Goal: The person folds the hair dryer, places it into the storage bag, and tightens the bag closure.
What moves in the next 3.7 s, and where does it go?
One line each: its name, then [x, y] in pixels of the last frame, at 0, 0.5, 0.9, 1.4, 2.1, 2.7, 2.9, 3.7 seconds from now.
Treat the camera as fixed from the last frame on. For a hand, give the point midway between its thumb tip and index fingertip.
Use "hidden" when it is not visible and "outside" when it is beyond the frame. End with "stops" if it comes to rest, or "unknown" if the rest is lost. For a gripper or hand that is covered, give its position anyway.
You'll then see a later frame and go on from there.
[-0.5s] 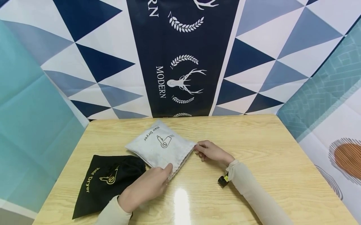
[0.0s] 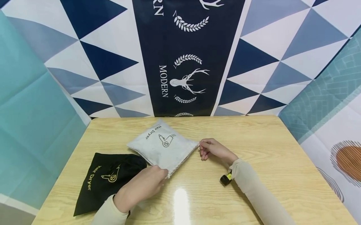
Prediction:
left hand: [170, 181] [176, 177] [179, 177] [183, 182] [180, 188] [182, 196] [185, 203] [185, 204]
right hand: [206, 147] [198, 134] [199, 130] [198, 127] [199, 123] [200, 119] [199, 118] [194, 117]

